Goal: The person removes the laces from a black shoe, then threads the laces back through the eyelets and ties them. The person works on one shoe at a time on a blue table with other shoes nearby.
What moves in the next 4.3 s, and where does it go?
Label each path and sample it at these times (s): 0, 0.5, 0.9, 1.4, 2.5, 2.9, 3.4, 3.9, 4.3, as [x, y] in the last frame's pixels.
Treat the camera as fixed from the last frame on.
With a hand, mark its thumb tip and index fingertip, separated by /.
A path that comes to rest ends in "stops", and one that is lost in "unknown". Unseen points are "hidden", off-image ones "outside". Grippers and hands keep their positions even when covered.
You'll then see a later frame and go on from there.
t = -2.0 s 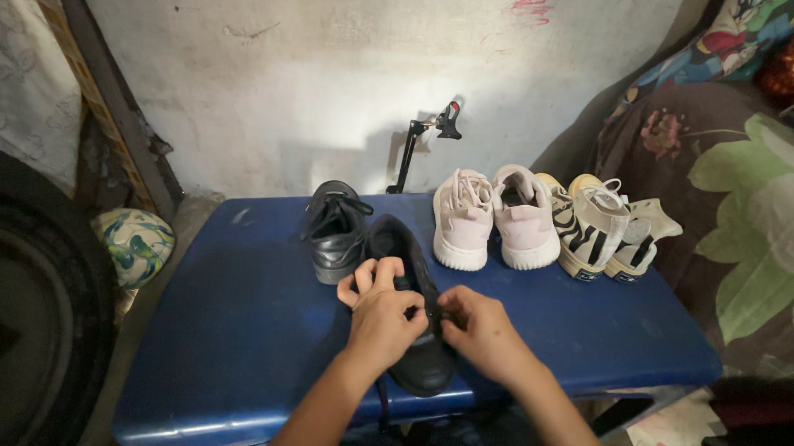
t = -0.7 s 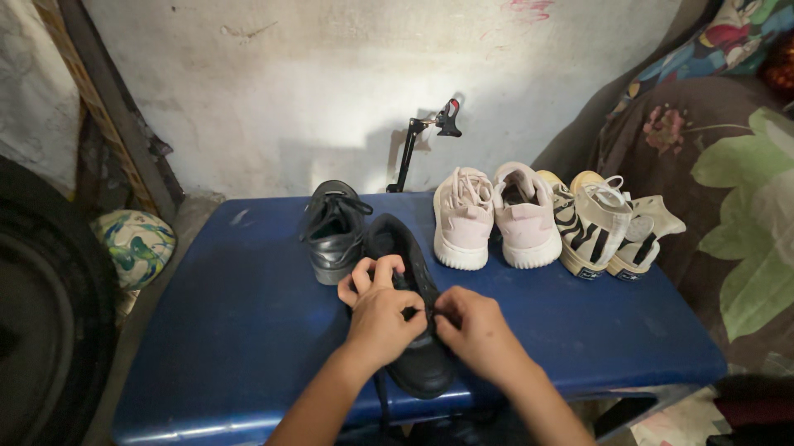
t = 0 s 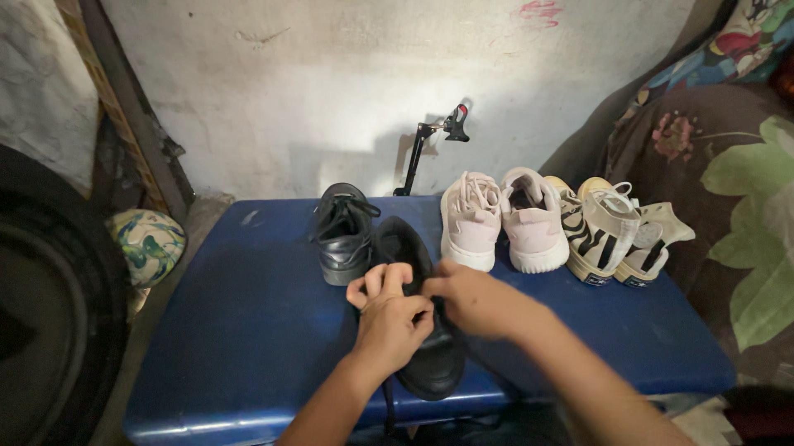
black shoe: [418, 312] [419, 315] [418, 315] [421, 316] [422, 315] [425, 316] [424, 322] [442, 300] [408, 333]
black shoelace: [434, 307] [436, 313] [439, 313] [446, 315] [450, 317] [451, 312] [464, 342] [464, 342] [421, 307]
left hand: [430, 318]/[427, 315] [430, 319]/[424, 314] [429, 319]/[421, 315] [432, 322]/[429, 314] [436, 318]/[430, 316] [431, 318]/[435, 308] [442, 298]/[441, 304] [431, 276]/[429, 281] [397, 288]/[388, 286]
right hand: [452, 307]/[425, 297] [444, 312]/[438, 302] [444, 313]/[440, 305] [447, 312]/[441, 303] [448, 312]/[441, 307] [457, 304]/[441, 300] [441, 368]/[468, 307] [483, 290]/[508, 252] [416, 283]/[426, 275]

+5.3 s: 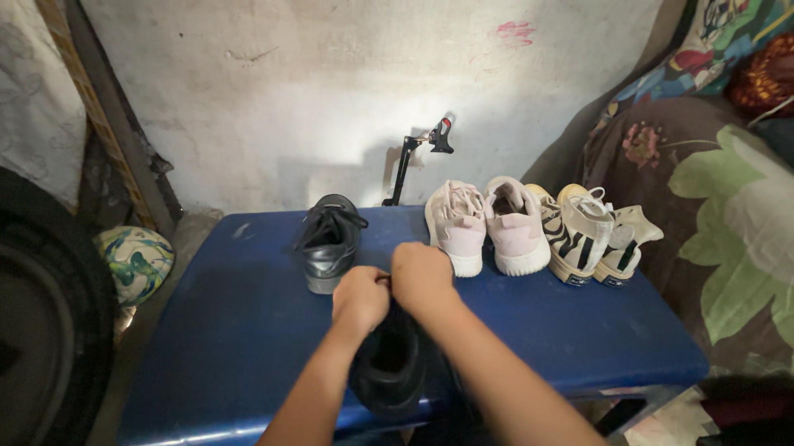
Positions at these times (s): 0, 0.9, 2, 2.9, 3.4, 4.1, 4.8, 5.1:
black shoelace: [390, 287] [403, 289] [399, 288] [392, 289] [435, 312] [420, 302] [423, 249] [402, 274]
left hand: [382, 280]/[389, 276] [394, 282]/[397, 275] [389, 282]/[396, 277] [389, 283]/[385, 275] [392, 265]/[384, 287] [374, 275]/[368, 280] [383, 278]/[378, 284] [396, 311]/[381, 286]
right hand: [397, 275]/[407, 270] [401, 284]/[408, 280] [402, 283]/[411, 280] [390, 286]/[394, 288] [456, 283]/[458, 286] [440, 282]/[439, 271] [430, 219]/[427, 219] [401, 297]/[414, 291]

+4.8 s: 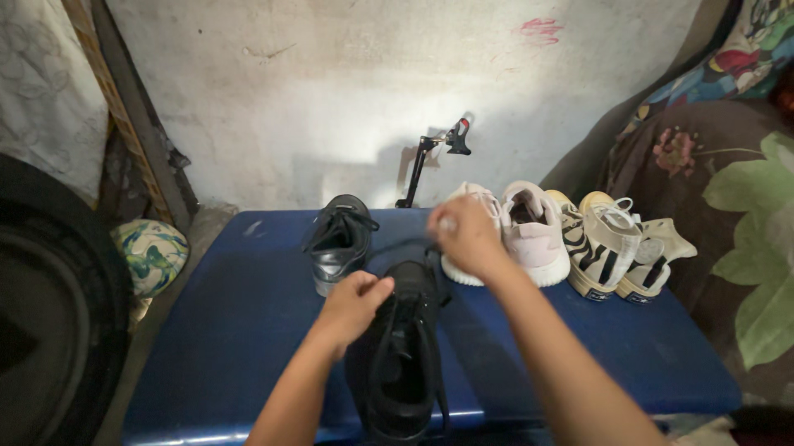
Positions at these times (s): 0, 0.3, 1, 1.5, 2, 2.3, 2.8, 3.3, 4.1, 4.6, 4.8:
black shoe: [399, 347] [400, 353] [405, 349] [393, 348] [400, 336] [400, 336] [400, 336] [402, 345] [421, 343] [414, 332] [400, 325]
black shoelace: [426, 263] [403, 284] [452, 278] [419, 301] [418, 292] [423, 245] [416, 283] [399, 298] [514, 288] [443, 313] [442, 301]
left hand: [387, 285]/[382, 291] [399, 320]/[384, 293] [394, 303]/[396, 262] [384, 277]/[375, 243] [375, 258]/[369, 245] [375, 247]/[370, 229] [377, 264]/[380, 257] [399, 326]/[369, 292] [403, 307]/[395, 312] [397, 302]/[398, 305] [386, 293]/[378, 297]
right hand: [438, 226]/[434, 225] [405, 305]/[419, 299] [506, 256]/[498, 265] [482, 289]/[487, 284] [429, 259]/[426, 253] [433, 244]/[434, 237] [444, 282]/[433, 275] [401, 295]/[410, 291] [564, 274]/[547, 279] [430, 291]/[440, 288] [442, 272]/[446, 282]

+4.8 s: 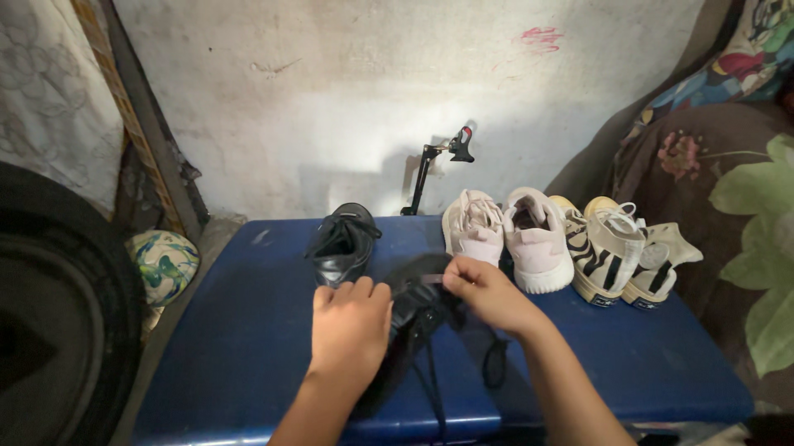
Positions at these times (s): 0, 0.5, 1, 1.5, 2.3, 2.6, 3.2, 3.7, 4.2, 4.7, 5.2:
black shoe: [404, 334] [405, 335] [382, 335] [389, 325] [405, 329] [399, 324] [410, 330] [398, 326] [410, 323] stops
black shoelace: [447, 310] [447, 308] [430, 287] [433, 285] [428, 288] [438, 299] [444, 295] [433, 301] [417, 287] [418, 266] [399, 292]
left hand: [389, 303]/[382, 307] [396, 307]/[385, 300] [395, 277]/[402, 273] [400, 276]/[404, 274] [398, 284]/[391, 286] [395, 273]/[392, 263] [407, 308]/[424, 286] [377, 294]/[384, 263] [395, 296]/[385, 265] [376, 272]/[382, 260] [325, 305]/[348, 276]
right hand: [446, 281]/[451, 291] [450, 280]/[450, 288] [437, 280]/[435, 288] [440, 286]/[437, 289] [435, 277]/[439, 284] [457, 274]/[461, 275] [459, 297]/[453, 304] [441, 311]/[452, 316] [424, 286]/[436, 292] [469, 233]/[453, 237] [413, 295]/[420, 308]

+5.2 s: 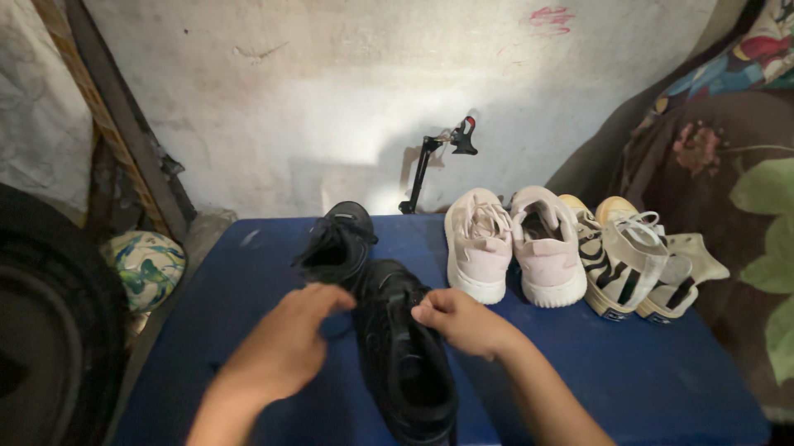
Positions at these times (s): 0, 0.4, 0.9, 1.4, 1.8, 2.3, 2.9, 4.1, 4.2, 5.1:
black shoe: [404, 349] [417, 353] [424, 341] [421, 346] [419, 336] [424, 331] [409, 337] stops
black shoelace: [399, 310] [429, 324] [318, 348] [392, 320] [422, 297] [422, 296] [410, 290] [411, 299] stops
left hand: [317, 334]/[342, 300] [397, 322]/[383, 289] [412, 317]/[401, 289] [398, 296]/[403, 291] [404, 303]/[397, 304] [424, 324]/[412, 321] [403, 294]/[401, 291] [403, 290]/[398, 292] [403, 289]/[399, 291] [412, 301]/[403, 302]
right hand: [415, 313]/[423, 327] [423, 324]/[434, 338] [412, 406]/[420, 408] [444, 286]/[446, 292] [432, 303]/[432, 288] [422, 292]/[428, 286] [418, 288]/[423, 281] [421, 307]/[424, 301] [422, 308]/[424, 302] [425, 298]/[431, 304]

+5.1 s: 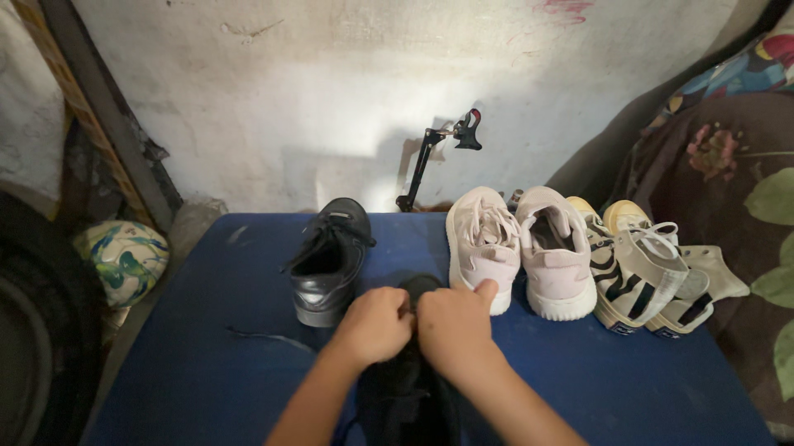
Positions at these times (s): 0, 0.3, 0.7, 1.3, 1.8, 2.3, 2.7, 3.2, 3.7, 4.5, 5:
black shoe: [407, 365] [413, 371] [417, 371] [414, 377] [421, 382] [435, 382] [428, 374] [413, 372] [413, 373] [405, 381] [405, 381]
black shoelace: [412, 317] [418, 318] [419, 322] [426, 272] [411, 326] [314, 333] [314, 337] [413, 342] [410, 321] [458, 287] [494, 282]
left hand: [411, 315]/[401, 316] [414, 349]/[389, 323] [425, 361]/[392, 308] [414, 307]/[419, 300] [425, 325]/[420, 306] [441, 336]/[441, 334] [434, 350]/[436, 346] [383, 330]/[395, 313] [400, 302]/[395, 305] [389, 288]/[374, 294] [488, 325]/[492, 314]
right hand: [425, 314]/[432, 321] [430, 326]/[433, 325] [432, 336]/[434, 340] [451, 280]/[441, 283] [460, 367]/[459, 322] [467, 362]/[451, 328] [465, 366]/[450, 333] [464, 330]/[447, 318] [409, 340]/[396, 335] [516, 209]/[491, 215] [511, 233]/[477, 220]

